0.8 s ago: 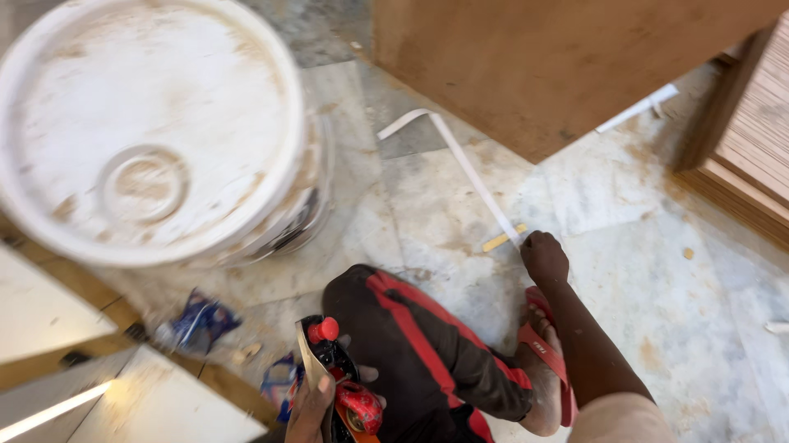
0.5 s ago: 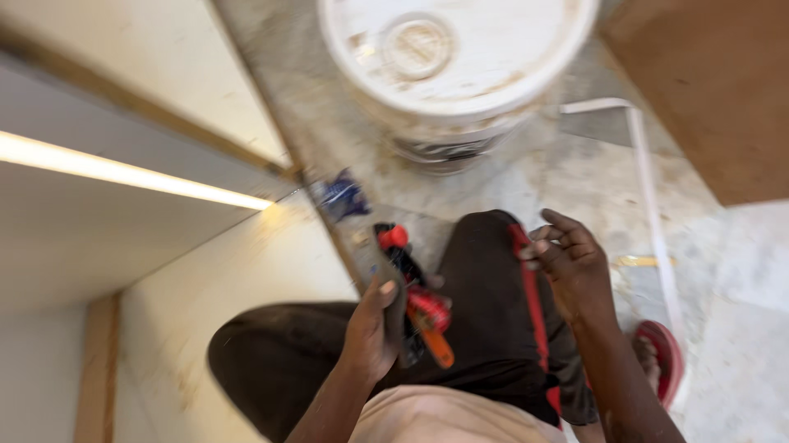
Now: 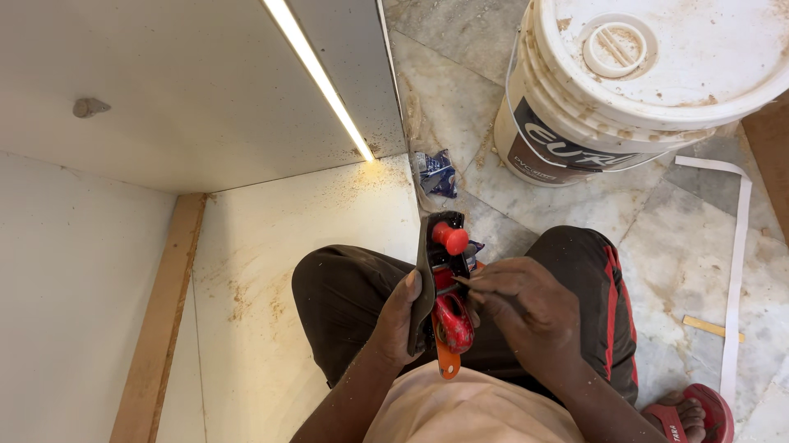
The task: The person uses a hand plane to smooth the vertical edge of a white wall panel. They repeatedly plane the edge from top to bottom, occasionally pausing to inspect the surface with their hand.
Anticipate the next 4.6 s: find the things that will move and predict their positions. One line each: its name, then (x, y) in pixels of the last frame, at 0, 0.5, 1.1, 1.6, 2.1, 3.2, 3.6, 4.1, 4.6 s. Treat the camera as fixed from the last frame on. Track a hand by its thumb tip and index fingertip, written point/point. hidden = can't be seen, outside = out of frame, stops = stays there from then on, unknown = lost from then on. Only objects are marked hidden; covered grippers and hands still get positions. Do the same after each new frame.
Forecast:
small thin wooden stick: (452, 288) (450, 291) (439, 300) (438, 300) (451, 293) (447, 296) (461, 283) stops
left hand: (407, 274)/(465, 275) (402, 301)/(448, 252) (406, 303)/(452, 259) (405, 298)/(451, 252) (407, 297)/(451, 251) (411, 290)/(455, 258) (417, 296)/(460, 261) (414, 283)/(453, 255) (419, 260)/(440, 248)
right hand: (477, 296)/(479, 284) (455, 312)/(457, 300) (445, 325)/(445, 309) (446, 327)/(443, 307) (453, 317)/(456, 304) (457, 314)/(460, 305) (473, 304)/(471, 291) (476, 304)/(474, 286) (474, 281)/(475, 266)

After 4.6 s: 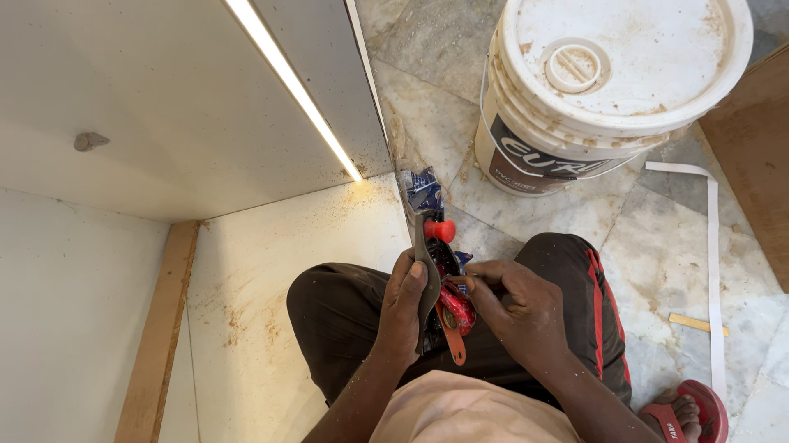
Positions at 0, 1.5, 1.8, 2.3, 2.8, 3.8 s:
black hand plane with red knob and cap: (443, 285) (444, 248) (442, 253) (437, 251) (432, 243) (423, 277)
small thin wooden stick: (456, 279) (499, 277) (469, 279) (470, 284) (471, 290) (457, 283)
left hand: (416, 264)/(436, 252) (403, 223)/(442, 226) (401, 230)/(444, 230) (394, 232)/(441, 230) (387, 235)/(427, 216) (411, 315)/(424, 236)
right hand: (469, 280)/(470, 265) (510, 278)/(513, 269) (483, 291)/(488, 280) (470, 287)/(478, 280) (481, 302)/(492, 293) (480, 296)/(481, 285)

